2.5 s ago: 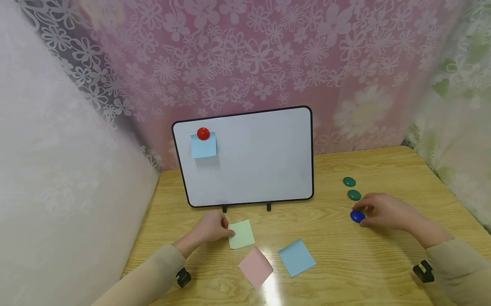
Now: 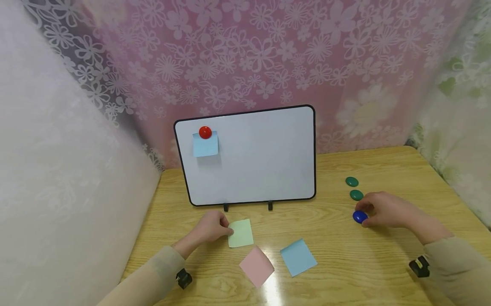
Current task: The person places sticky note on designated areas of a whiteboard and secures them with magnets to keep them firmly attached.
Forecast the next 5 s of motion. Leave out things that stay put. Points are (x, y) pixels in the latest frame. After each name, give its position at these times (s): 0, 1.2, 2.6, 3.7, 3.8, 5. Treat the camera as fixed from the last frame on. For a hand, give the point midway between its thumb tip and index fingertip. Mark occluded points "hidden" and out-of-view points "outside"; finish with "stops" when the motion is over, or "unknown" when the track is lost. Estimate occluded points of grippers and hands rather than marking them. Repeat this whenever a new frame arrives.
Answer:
light green sticky note: (240, 233) (233, 235) (234, 224) (234, 221) (235, 221) (236, 215)
round blue magnet: (360, 217) (360, 216) (354, 213) (346, 210) (346, 210) (338, 209)
left hand: (235, 230) (233, 225) (233, 218) (232, 216) (232, 215) (231, 211)
right hand: (362, 219) (361, 219) (355, 215) (349, 212) (348, 212) (340, 210)

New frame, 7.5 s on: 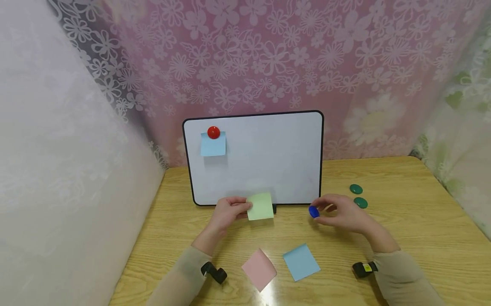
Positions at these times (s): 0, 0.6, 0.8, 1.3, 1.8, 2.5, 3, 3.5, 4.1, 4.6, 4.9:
light green sticky note: (260, 206) (262, 202) (263, 201) (265, 202) (264, 198) (267, 191) (267, 189) (270, 182) (274, 176) (275, 171) (277, 169)
round blue magnet: (314, 212) (309, 209) (308, 209) (305, 209) (303, 208) (295, 210) (296, 200) (296, 187) (299, 174) (297, 170) (296, 167)
left hand: (256, 203) (257, 199) (258, 197) (261, 198) (260, 194) (263, 188) (263, 184) (266, 179) (270, 172) (271, 168) (272, 166)
right hand: (318, 213) (314, 210) (312, 210) (309, 211) (307, 210) (299, 212) (301, 202) (301, 190) (303, 178) (302, 173) (301, 170)

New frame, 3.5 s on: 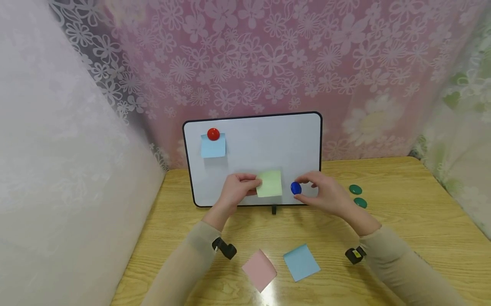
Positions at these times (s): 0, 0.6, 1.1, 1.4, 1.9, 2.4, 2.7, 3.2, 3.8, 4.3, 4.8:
light green sticky note: (269, 183) (273, 177) (275, 171) (276, 170) (276, 166) (276, 164) (275, 161) (274, 157) (271, 151) (269, 146) (270, 146)
round blue magnet: (295, 188) (298, 175) (296, 171) (295, 168) (293, 163) (289, 159) (288, 156) (283, 150) (278, 141) (277, 134) (275, 133)
left hand: (265, 180) (269, 173) (270, 169) (271, 167) (272, 163) (273, 160) (273, 157) (273, 152) (270, 144) (268, 139) (269, 138)
right hand: (301, 191) (302, 178) (301, 173) (300, 171) (298, 165) (295, 161) (293, 158) (288, 153) (282, 143) (282, 136) (279, 135)

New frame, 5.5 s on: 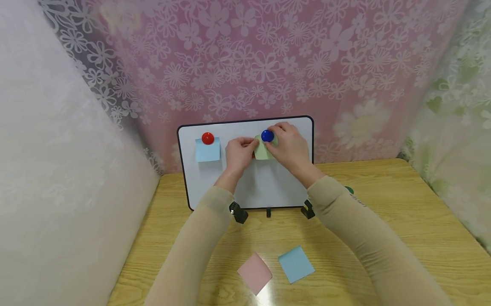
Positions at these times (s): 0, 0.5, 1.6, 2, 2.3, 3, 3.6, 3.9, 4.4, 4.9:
left hand: (263, 141) (262, 140) (263, 140) (263, 140) (262, 142) (260, 150) (259, 157) (259, 158) (259, 164) (258, 170)
right hand: (272, 138) (271, 138) (271, 137) (273, 139) (275, 138) (283, 145) (288, 154) (290, 155) (295, 161) (304, 166)

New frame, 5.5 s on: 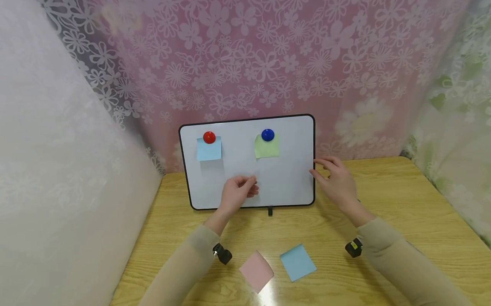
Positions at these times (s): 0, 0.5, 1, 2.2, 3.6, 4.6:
left hand: (262, 180) (261, 191) (261, 206) (266, 235) (266, 257) (265, 255)
right hand: (317, 167) (323, 170) (333, 178) (356, 197) stops

